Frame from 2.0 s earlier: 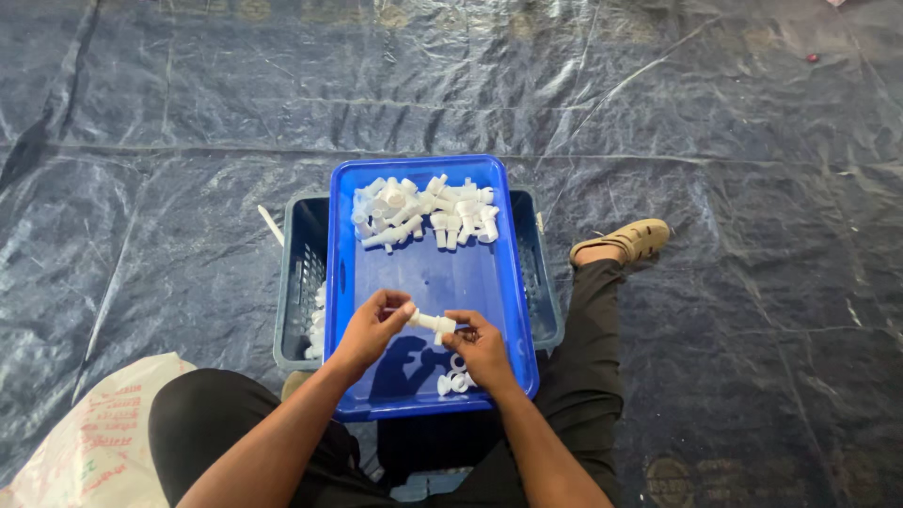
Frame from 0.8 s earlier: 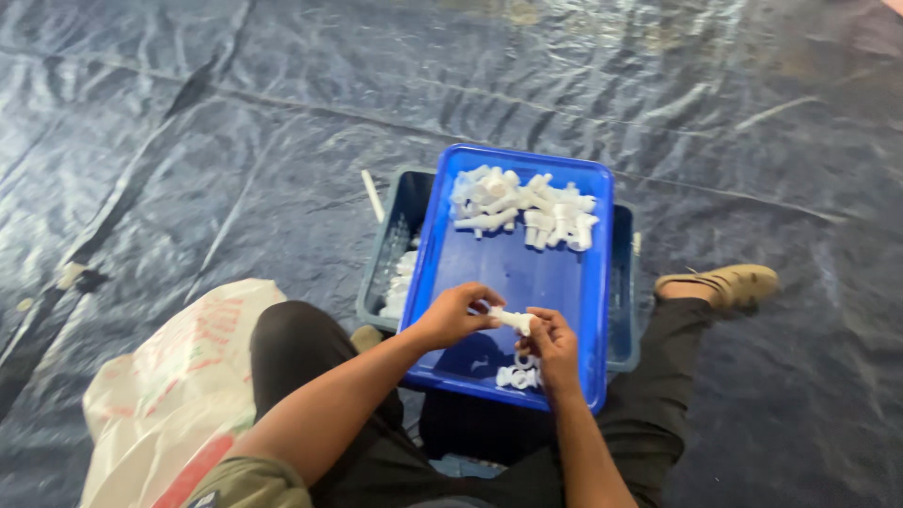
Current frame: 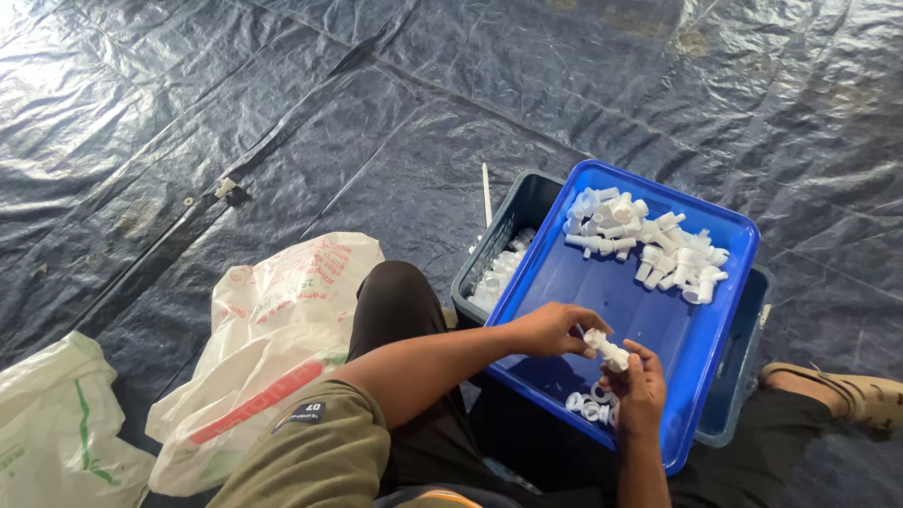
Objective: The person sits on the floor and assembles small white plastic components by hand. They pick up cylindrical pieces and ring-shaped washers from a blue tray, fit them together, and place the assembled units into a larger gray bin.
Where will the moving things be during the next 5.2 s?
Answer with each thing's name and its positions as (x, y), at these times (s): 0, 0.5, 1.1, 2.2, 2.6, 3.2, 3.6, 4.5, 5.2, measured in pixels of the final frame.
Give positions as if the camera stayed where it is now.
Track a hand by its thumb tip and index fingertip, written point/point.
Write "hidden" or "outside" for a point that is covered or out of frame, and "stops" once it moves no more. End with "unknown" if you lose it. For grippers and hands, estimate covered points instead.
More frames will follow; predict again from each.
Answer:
white plastic tap body: (608, 350) (600, 348) (590, 343) (596, 353) (603, 345) (597, 343) (596, 336) (599, 348) (596, 341)
left hand: (593, 358)/(607, 331) (588, 352)/(596, 327) (590, 349)/(603, 323) (597, 349)/(608, 321) (592, 337)/(602, 319) (587, 354)/(599, 338) (590, 341)/(594, 318) (596, 348)/(598, 323) (597, 344)/(593, 328)
right hand: (634, 354)/(626, 342) (625, 353)/(621, 337) (627, 348)/(613, 339) (629, 357)/(618, 345) (620, 351)/(618, 335) (616, 353)/(614, 343) (605, 351)/(610, 336) (621, 350)/(601, 346) (605, 350)/(602, 334)

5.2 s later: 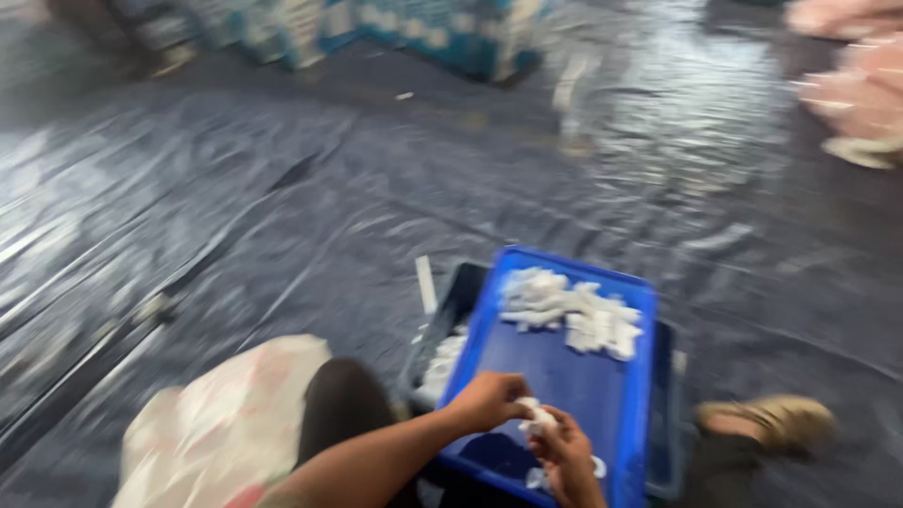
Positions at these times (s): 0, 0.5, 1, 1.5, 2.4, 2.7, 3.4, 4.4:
white plastic tap body: (538, 415) (533, 412) (541, 411) (490, 331) (398, 330) stops
left hand: (528, 413)/(522, 398) (528, 402)/(514, 392) (528, 412)/(531, 396) (486, 345)/(479, 324) (497, 390)/(495, 369) (506, 455)/(511, 435) (517, 498)/(545, 468) (549, 460)/(555, 459)
right hand: (540, 419)/(536, 404) (533, 423)/(539, 402) (558, 405)/(538, 398) (543, 423)/(550, 395) (515, 442)/(514, 434) (552, 452)/(537, 436) (564, 346)/(565, 299) (572, 377)/(558, 348)

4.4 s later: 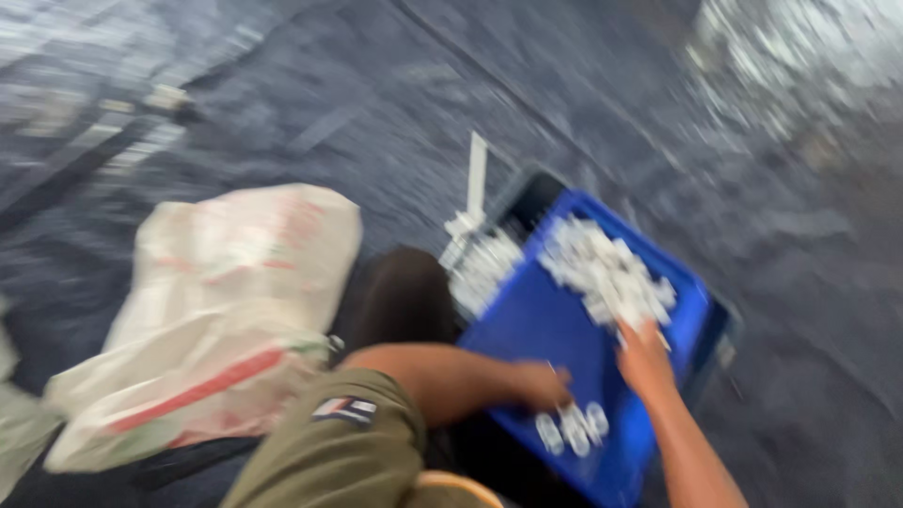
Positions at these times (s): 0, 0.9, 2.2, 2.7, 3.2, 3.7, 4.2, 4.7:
blue plastic tray: (586, 346) (586, 346) (566, 340) (587, 313) (595, 303) (604, 325) stops
white plastic tap body: (631, 319) (619, 342) (641, 434) (638, 413) (643, 411) (627, 369) (611, 352) (612, 352)
white plastic ring washer: hidden hidden hidden hidden hidden (557, 322) (590, 355) (585, 354)
left hand: (564, 412)/(567, 410) (582, 341)/(576, 334) (499, 286)/(490, 275) (510, 269)/(498, 257) (511, 274)/(491, 255) (555, 333)/(570, 321) (592, 355)/(588, 355) (591, 365)/(594, 347)
right hand: (618, 347)/(619, 315) (628, 349)/(623, 317) (627, 407)/(640, 423) (636, 385)/(646, 405) (641, 380)/(656, 408) (638, 355)/(639, 352) (595, 363)/(627, 342) (597, 363)/(619, 338)

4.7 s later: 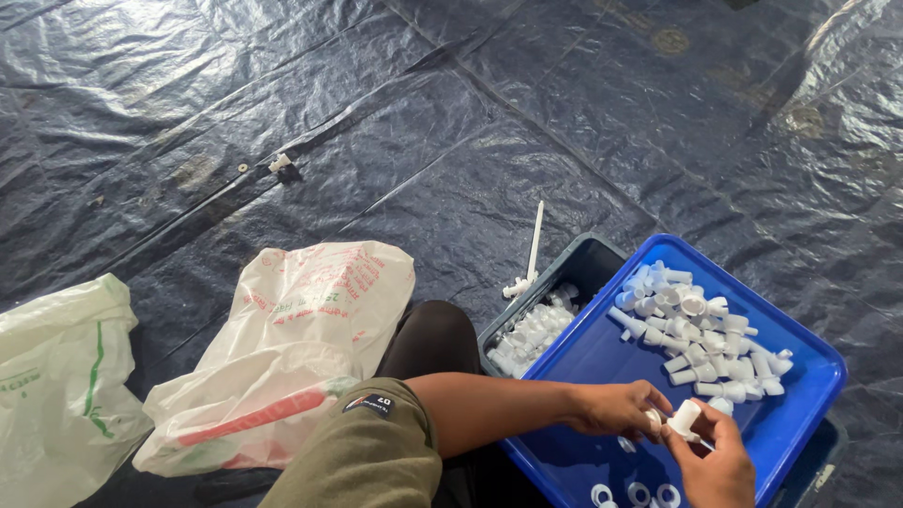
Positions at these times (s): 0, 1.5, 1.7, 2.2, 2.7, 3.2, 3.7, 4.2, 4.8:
white plastic tap body: (686, 419) (662, 430) (673, 443) (675, 448) (678, 448) (691, 439) (679, 430) (681, 436) (672, 430)
white plastic ring washer: (653, 418) (648, 420) (652, 421) (650, 425) (650, 426) (672, 413) (665, 416) (666, 420) (658, 417)
left hand: (660, 431)/(665, 411) (658, 401)/(649, 419) (656, 429)/(658, 420) (651, 429)/(651, 420) (654, 431)/(660, 426) (674, 414)/(674, 392) (672, 435)/(677, 416) (666, 435)/(673, 414) (658, 421)/(661, 402)
right hand: (667, 429)/(695, 404) (658, 440)/(664, 418) (653, 436)/(664, 419) (654, 439)/(663, 426) (660, 449)/(665, 430) (669, 429)/(671, 419) (686, 424)/(679, 420) (685, 427)/(681, 424) (674, 422)/(676, 417)

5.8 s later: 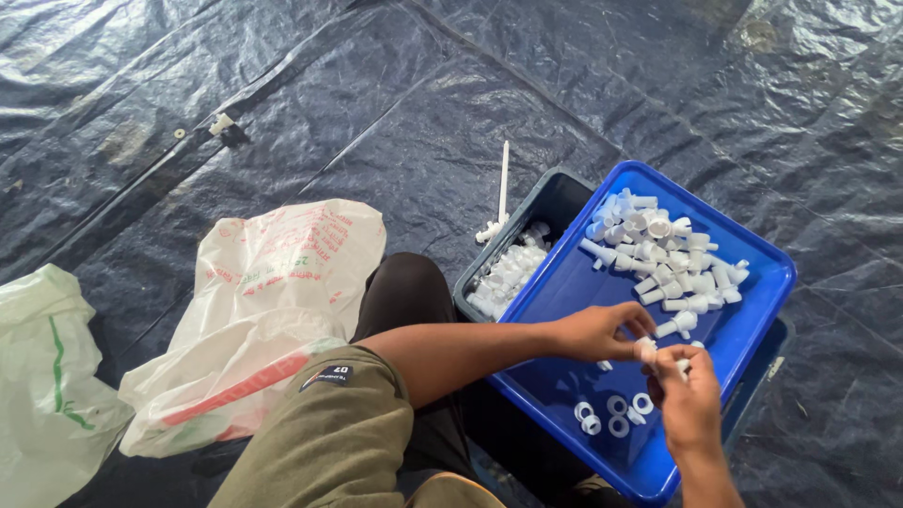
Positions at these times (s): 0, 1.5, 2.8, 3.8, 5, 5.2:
white plastic tap body: (660, 360) (643, 343) (648, 346) (643, 349) hidden hidden
white plastic tap body: (697, 351) (697, 351) (697, 351) (697, 351) (664, 339) (650, 338)
white plastic ring washer: (645, 349) (622, 329) (633, 327) (625, 332) hidden hidden
left hand: (645, 353)/(643, 331) (629, 328)/(626, 328) (632, 343)/(642, 318) (626, 345)/(634, 326) (560, 277)/(554, 263) (575, 331)/(577, 312)
right hand: (664, 352)/(663, 354) (649, 364)/(662, 345) (657, 368)/(657, 352) (661, 355)/(646, 344) (623, 368)/(641, 333) (619, 367)/(613, 339)

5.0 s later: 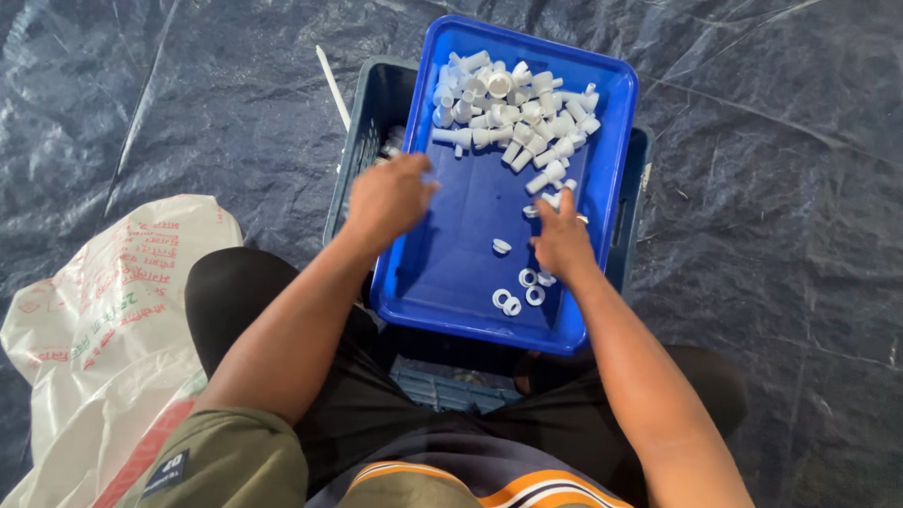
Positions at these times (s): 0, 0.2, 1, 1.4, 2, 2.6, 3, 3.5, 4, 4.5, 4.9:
white plastic tap body: (560, 196) (547, 202) (518, 232) (519, 229) (549, 221) (529, 235) (509, 237) (526, 238) (507, 237) (525, 234) (529, 237)
white plastic ring washer: (501, 246) (501, 246) (495, 220) (503, 221) (505, 210) (506, 224) (500, 234) (505, 227) (497, 233) (505, 220) (507, 221)
left hand: (434, 187)/(422, 174) (474, 235)/(468, 214) (505, 238)/(501, 220) (513, 232)/(506, 223) (509, 214)/(496, 211) (507, 203)/(516, 216) (508, 204)/(504, 232) (506, 212)/(508, 218) (503, 209)/(502, 233) (502, 208)/(513, 218) (503, 222)/(511, 212)
right hand: (534, 240)/(538, 201) (530, 243)/(515, 219) (501, 247)/(513, 211) (502, 250)/(516, 207) (532, 231)/(556, 201) (526, 247)/(532, 223) (520, 249)/(516, 239) (510, 242)/(521, 231) (512, 252)/(510, 242) (516, 243)/(517, 227) (515, 240)/(522, 226)

